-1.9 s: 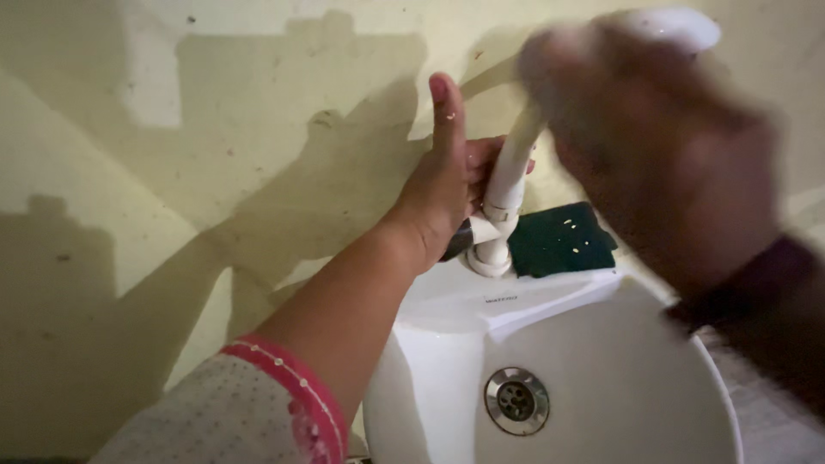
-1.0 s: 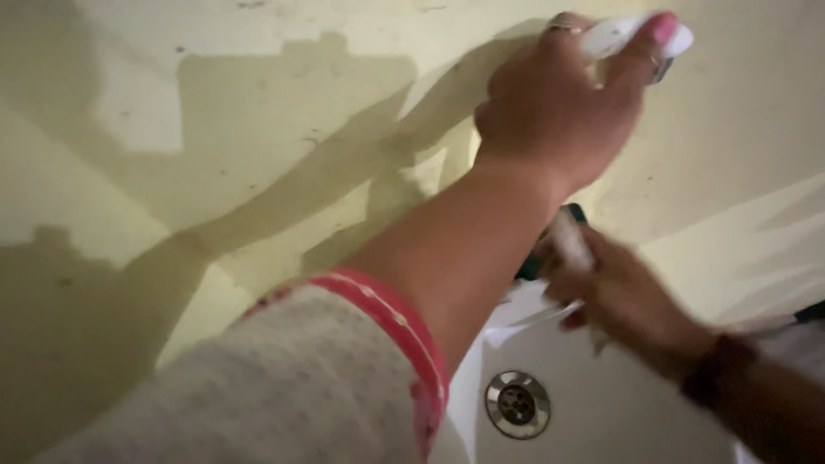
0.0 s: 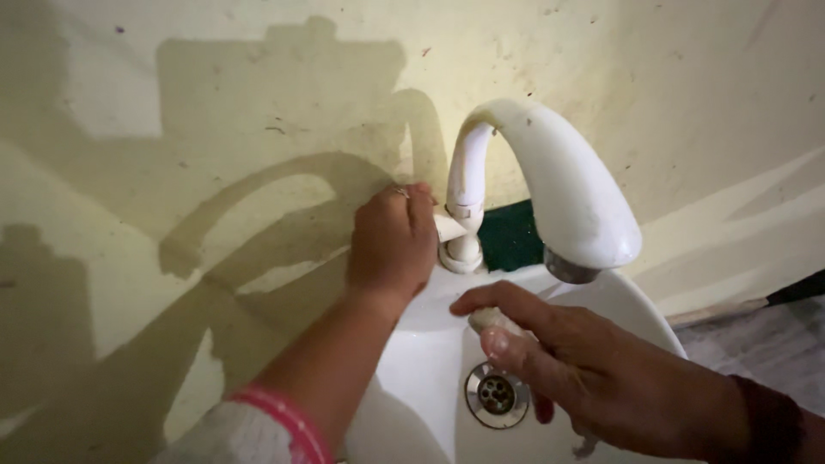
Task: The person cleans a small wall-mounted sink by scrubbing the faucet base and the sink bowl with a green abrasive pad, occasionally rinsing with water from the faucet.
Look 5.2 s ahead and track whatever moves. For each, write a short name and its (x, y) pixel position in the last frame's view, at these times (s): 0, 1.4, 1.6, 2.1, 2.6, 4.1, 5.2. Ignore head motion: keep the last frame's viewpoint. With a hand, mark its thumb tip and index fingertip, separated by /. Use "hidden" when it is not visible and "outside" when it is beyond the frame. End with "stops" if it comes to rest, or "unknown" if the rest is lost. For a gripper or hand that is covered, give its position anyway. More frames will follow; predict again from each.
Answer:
green scouring pad: (511, 237) (511, 237) (511, 237) (511, 237) (511, 237) (497, 217) (545, 72)
black faucet knob: (415, 229) (404, 228) (410, 232) (399, 228) (398, 237) (423, 222) (425, 225)
small whitish scrub brush: (498, 326) hidden hidden (529, 335) (593, 352) hidden hidden
left hand: (429, 185)/(435, 206) (465, 250)/(536, 258) (374, 190)/(420, 237) (428, 253)/(407, 215) (431, 243)/(390, 190) (448, 272)/(412, 192) (412, 259)/(410, 193)
right hand: (485, 336)/(466, 314) (499, 276)/(474, 289) (473, 307)/(478, 315) (511, 331)/(525, 342) (622, 385)/(589, 337) (550, 289)/(517, 242) (494, 125)/(532, 87)

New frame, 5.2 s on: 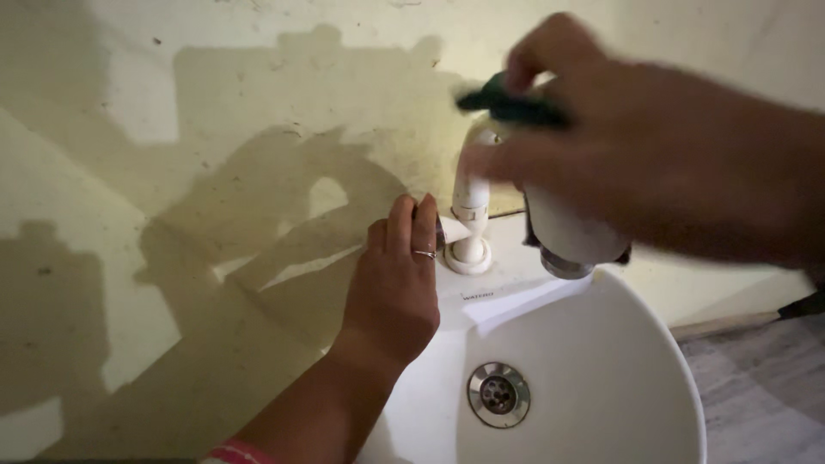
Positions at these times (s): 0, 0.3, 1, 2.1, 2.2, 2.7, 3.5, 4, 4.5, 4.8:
green scouring pad: (516, 106) (515, 138) (515, 199) (583, 373) (588, 378) (549, 404) (532, 393) (497, 357) (442, 347) (476, 362)
left hand: (424, 264)/(424, 200) (420, 267)/(417, 200) (424, 262)/(424, 193) (417, 282)/(420, 209) (421, 276)/(421, 206) (426, 271)/(422, 205) (424, 250)/(428, 197) (422, 266)/(417, 234) (430, 259)/(426, 230) (425, 229)/(419, 220)
right hand: (499, 139)/(541, 100) (528, 171)/(544, 142) (501, 136)/(493, 125) (613, 296)/(600, 254) (596, 315)/(587, 298) (538, 371)/(524, 360) (535, 332)/(522, 347) (510, 339)/(528, 362) (490, 352)/(459, 303) (507, 283)/(475, 298)

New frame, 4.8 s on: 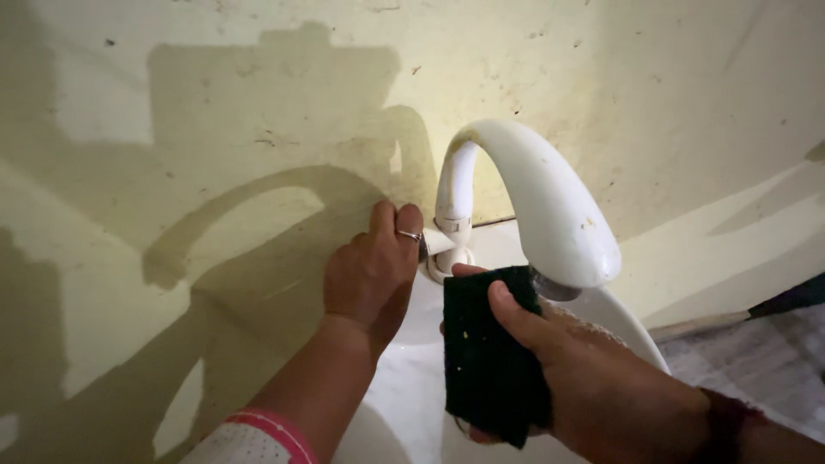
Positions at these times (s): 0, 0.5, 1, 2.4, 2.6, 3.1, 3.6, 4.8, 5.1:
green scouring pad: (492, 354) (503, 352) (517, 341) (545, 320) (508, 313) (525, 356) (526, 359) (516, 375) (529, 371)
left hand: (410, 237)/(404, 228) (419, 241)/(407, 222) (418, 242)/(407, 221) (519, 293)/(539, 326) (523, 290)/(528, 340) (452, 317)/(465, 357) (456, 346)/(442, 342) (468, 364)/(449, 359) (532, 409)/(510, 374)
right hand: (497, 286)/(463, 303) (503, 314)/(498, 339) (489, 351)/(495, 333) (545, 323)/(520, 340) (527, 326)/(505, 332) (572, 316)/(569, 331) (606, 332)/(592, 351) (567, 373)/(578, 374) (528, 371)/(532, 360)

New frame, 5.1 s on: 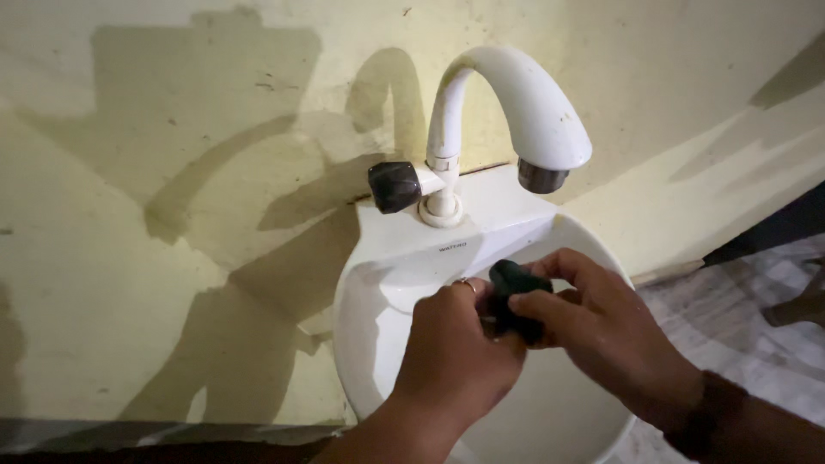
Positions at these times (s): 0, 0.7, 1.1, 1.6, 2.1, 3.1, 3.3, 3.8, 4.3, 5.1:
green scouring pad: (516, 299) (517, 290) (516, 274) (504, 247) (505, 283) (502, 279) (517, 286) (509, 308) (524, 300) (469, 239)
black faucet knob: (393, 186) (393, 186) (393, 186) (399, 186) (394, 182) (395, 192) (395, 192) (395, 192) (395, 192) (410, 189)
left hand: (519, 328)/(498, 303) (485, 319)/(485, 301) (427, 245)/(403, 241) (384, 159)/(404, 201) (411, 183)/(404, 188) (442, 232)/(391, 232) (525, 312)/(508, 267) (478, 269)/(472, 313) (498, 230)/(505, 265) (415, 242)/(386, 164)
right hand: (515, 299)/(518, 292) (507, 320)/(489, 299) (464, 298)/(518, 286) (461, 251)/(497, 273) (470, 235)/(465, 274) (512, 295)/(489, 272) (505, 241)/(484, 273) (548, 259)/(542, 271) (494, 314)/(484, 239) (491, 255)/(463, 210)

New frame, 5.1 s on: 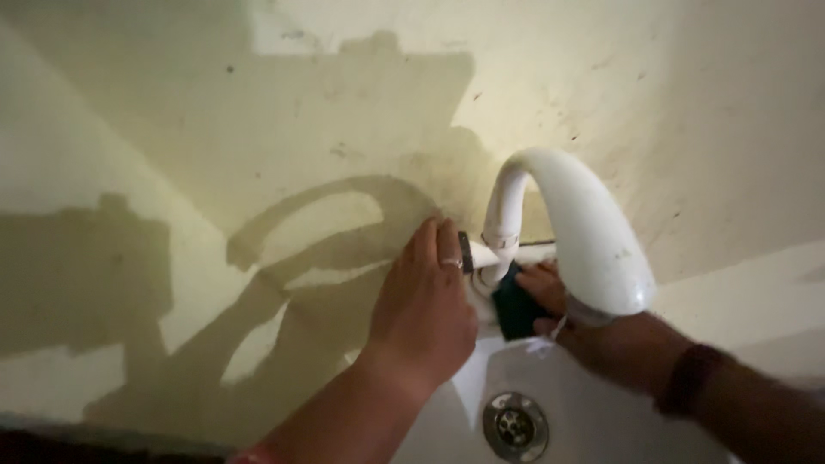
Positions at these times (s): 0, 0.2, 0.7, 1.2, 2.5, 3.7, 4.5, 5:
green scouring pad: (518, 307) (535, 274) (512, 320) (454, 326) (551, 405) (545, 304) (512, 398) (516, 403)
black faucet knob: (460, 251) (460, 252) (440, 249) (436, 260) (446, 256) (448, 257) (443, 250) (435, 248)
left hand: (457, 306)/(441, 221) (455, 290)/(443, 223) (437, 282)/(436, 231) (418, 288)/(440, 227) (446, 231)/(448, 233) (487, 290)/(566, 308) (435, 222)/(444, 239) (448, 279)/(437, 225)
right hand: (540, 330)/(518, 274) (555, 310)/(536, 262) (558, 351)/(531, 307) (479, 391)/(440, 328) (550, 412)/(522, 372) (535, 301)/(503, 329) (489, 418)/(504, 357) (491, 359)/(492, 384)

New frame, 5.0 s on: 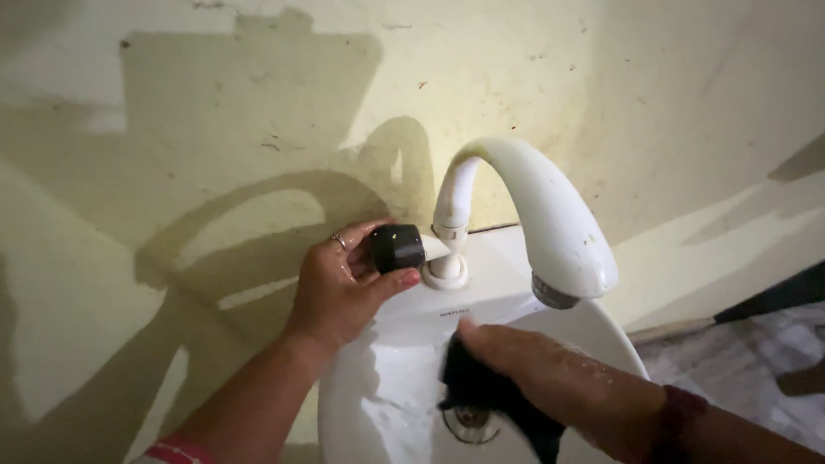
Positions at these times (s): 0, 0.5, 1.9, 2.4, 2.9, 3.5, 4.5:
green scouring pad: (496, 393) (502, 379) (502, 346) (499, 366) (505, 374) (517, 348) (515, 319)
black faucet knob: (397, 247) (396, 248) (417, 239) (416, 236) (417, 235) (418, 236) hidden
left hand: (415, 277)/(396, 224) (414, 277)/(396, 227) (423, 270)/(413, 236) (416, 259)/(408, 224) (417, 258)/(410, 220) (421, 261)/(413, 224) (427, 309)/(424, 216)
right hand: (468, 352)/(469, 377) (460, 367)/(473, 396) (486, 338)/(525, 396) (464, 363)/(484, 379) (467, 342)/(460, 332) (474, 361)/(501, 372) (513, 304)/(519, 322)

